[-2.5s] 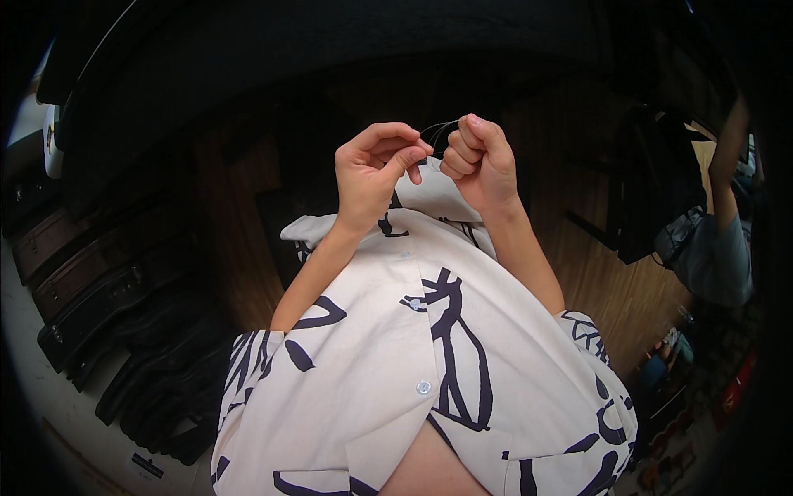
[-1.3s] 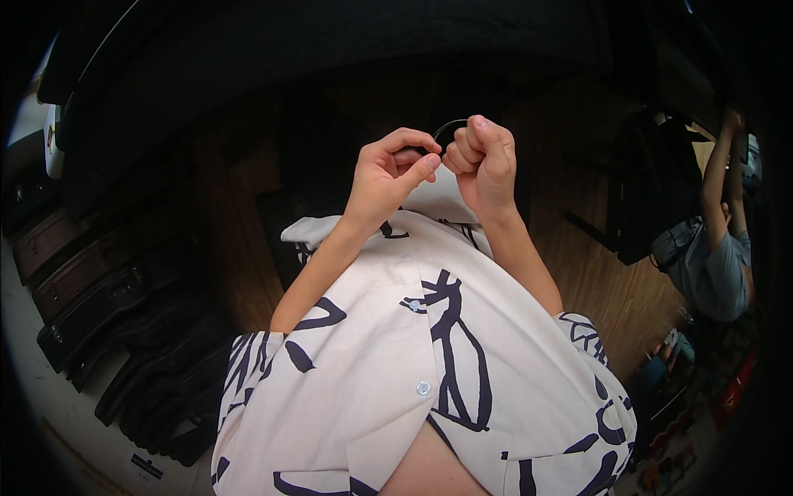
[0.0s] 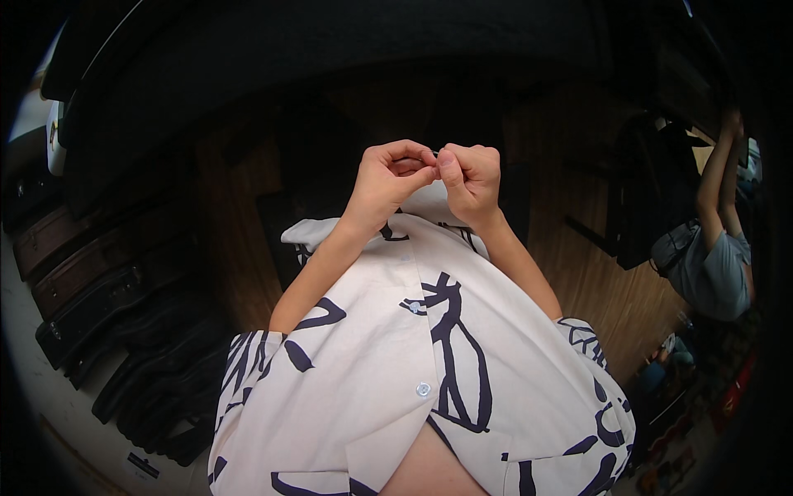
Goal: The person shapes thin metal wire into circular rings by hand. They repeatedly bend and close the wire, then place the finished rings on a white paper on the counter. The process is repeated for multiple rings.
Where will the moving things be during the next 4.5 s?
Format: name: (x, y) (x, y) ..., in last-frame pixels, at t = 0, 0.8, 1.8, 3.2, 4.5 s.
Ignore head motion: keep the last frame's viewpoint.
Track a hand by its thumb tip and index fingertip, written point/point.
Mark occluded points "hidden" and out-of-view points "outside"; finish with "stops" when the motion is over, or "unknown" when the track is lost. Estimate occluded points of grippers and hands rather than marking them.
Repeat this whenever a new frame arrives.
thin metal wire coil: (437, 156) (438, 152) (451, 138) (430, 155) (447, 125)
left hand: (438, 169)/(438, 158) (424, 168)/(431, 164) (434, 156)/(440, 165) (425, 150)/(424, 147) (425, 150)/(433, 146)
right hand: (439, 152)/(440, 176) (447, 148)/(458, 174) (473, 126)/(480, 164) (427, 155)/(437, 175) (476, 111)/(486, 149)

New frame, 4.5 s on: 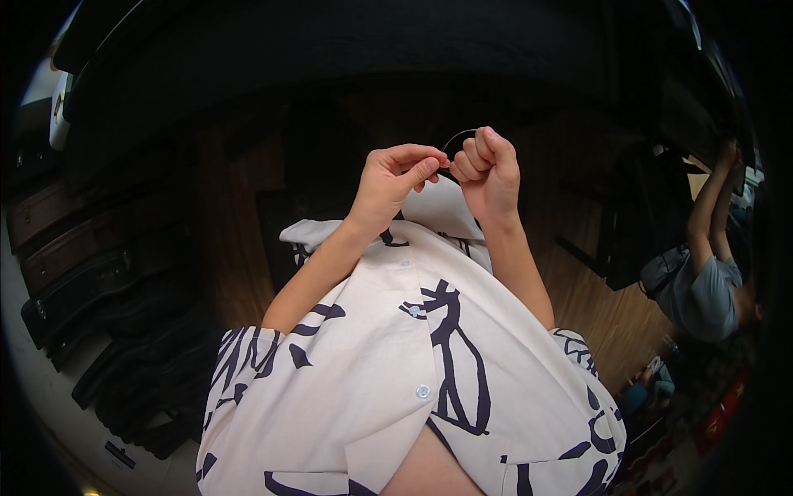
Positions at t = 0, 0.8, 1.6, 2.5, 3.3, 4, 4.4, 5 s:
thin metal wire coil: (460, 138) (435, 155) (412, 158) (419, 164) (408, 144) (391, 146) (384, 154) (395, 128)
left hand: (437, 160)/(445, 157) (427, 168)/(425, 163) (385, 201)/(386, 193) (402, 205)/(405, 177) (392, 177)/(395, 163) (373, 176)/(374, 173) (372, 176)/(373, 178) (368, 173)/(367, 155)
right hand: (489, 127)/(495, 165) (433, 146)/(454, 169) (445, 146)/(455, 187) (450, 167)/(439, 194) (415, 111)/(407, 132) (393, 111)/(384, 134) (384, 120)/(379, 145) (389, 139)/(380, 141)

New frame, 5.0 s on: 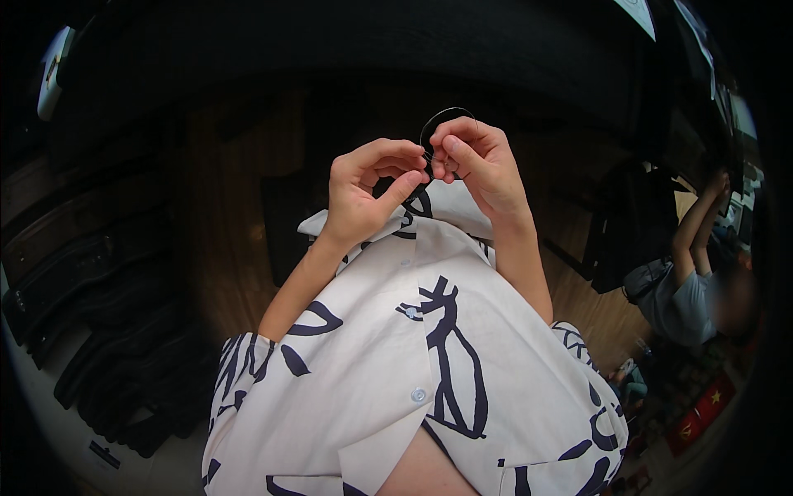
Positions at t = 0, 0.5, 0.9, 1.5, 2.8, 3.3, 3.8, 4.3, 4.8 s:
thin metal wire coil: (444, 129) (425, 144) (451, 129) outside stops
left hand: (420, 173)/(421, 154) (411, 150)/(413, 154) (440, 131)/(439, 132) (490, 14)/outside outside outside outside outside/(411, 2) (441, 67)/(455, 91)
right hand: (446, 141)/(434, 141) (440, 146)/(431, 145) (490, 122)/(487, 120) unknown

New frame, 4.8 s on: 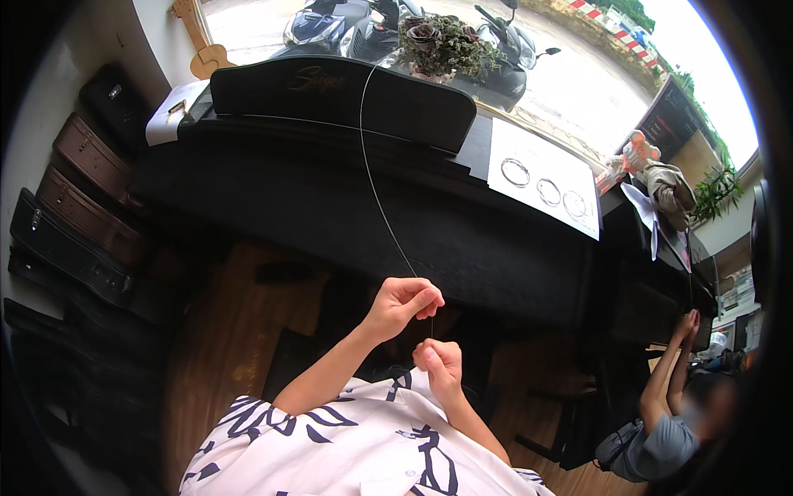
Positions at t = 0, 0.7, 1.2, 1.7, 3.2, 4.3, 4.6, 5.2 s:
thin metal wire: (372, 184) (370, 213) (440, 227) (452, 273) (457, 324) (470, 327) stops
left hand: (433, 292)/(439, 305) (427, 312)/(435, 319) (437, 333)/(439, 335) (415, 316)/(418, 329) (429, 340)/(433, 336) (426, 363)/(423, 360) (421, 362)/(422, 358) (411, 322)/(409, 318)
right hand: (428, 348)/(429, 368) (493, 344)/(456, 351) (443, 335)/(437, 352) (425, 363)/(425, 385) (472, 345)/(467, 375) (434, 356)/(436, 372) (429, 364)/(438, 380) (466, 361)/(465, 387)

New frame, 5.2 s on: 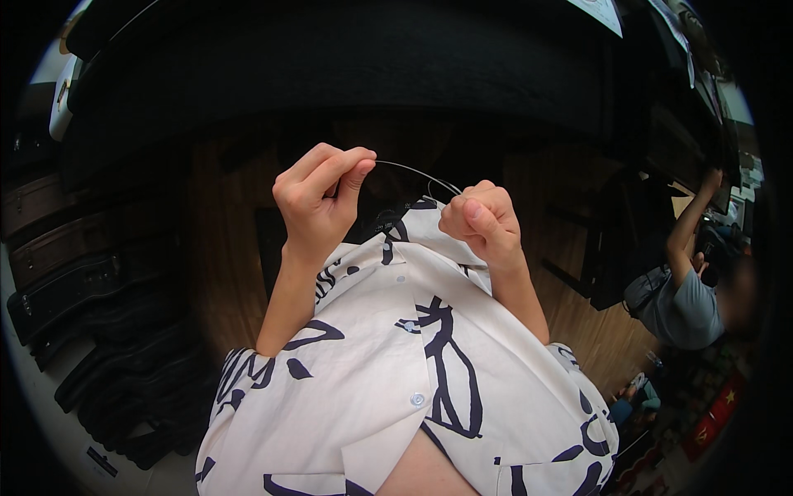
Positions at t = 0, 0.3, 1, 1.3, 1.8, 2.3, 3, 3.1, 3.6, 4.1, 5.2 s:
thin metal wire: (432, 181) (451, 163) (454, 176) (458, 166) (445, 172) (433, 185) (432, 180) (431, 180) (435, 180) (437, 174) (423, 179)
left hand: (373, 159)/(369, 154) (405, 172)/(407, 167) (417, 215)/(424, 211) (423, 210)/(422, 211) (402, 194)/(414, 189) (392, 176)/(402, 167) (401, 184)/(410, 174) (400, 182)/(408, 173) (413, 189)/(424, 191) (424, 192)/(425, 169) (388, 172)/(395, 161)
right hand: (469, 206)/(476, 240) (479, 191)/(464, 232) (426, 196)/(404, 193) (425, 180)/(417, 179) (429, 193)/(445, 217) (464, 188)/(478, 223) unknown

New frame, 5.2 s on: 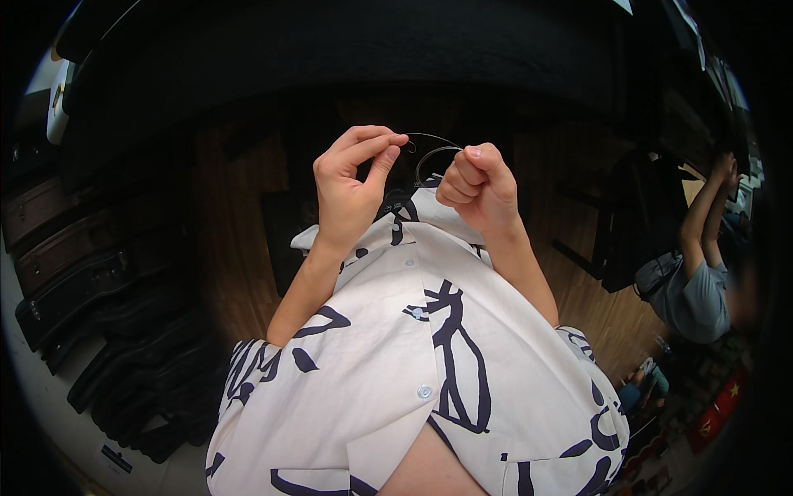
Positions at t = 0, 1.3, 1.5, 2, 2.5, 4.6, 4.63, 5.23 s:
thin metal wire: (434, 156) (436, 149) (434, 154) (433, 160) (431, 167) (429, 151) (428, 150) (422, 142)
left hand: (396, 150)/(403, 139) (436, 173)/(437, 162) (439, 186)/(436, 166) (435, 182)/(435, 149) (435, 186)/(440, 152) (417, 168)/(415, 157) (415, 168)/(414, 157) (402, 160)/(399, 146)
right hand: (471, 148)/(490, 184) (466, 147)/(482, 184) (462, 150)/(478, 188) (456, 157)/(473, 192) (452, 162)/(467, 192) (461, 145)/(467, 184) (460, 142)/(463, 182) (446, 139)/(436, 151)

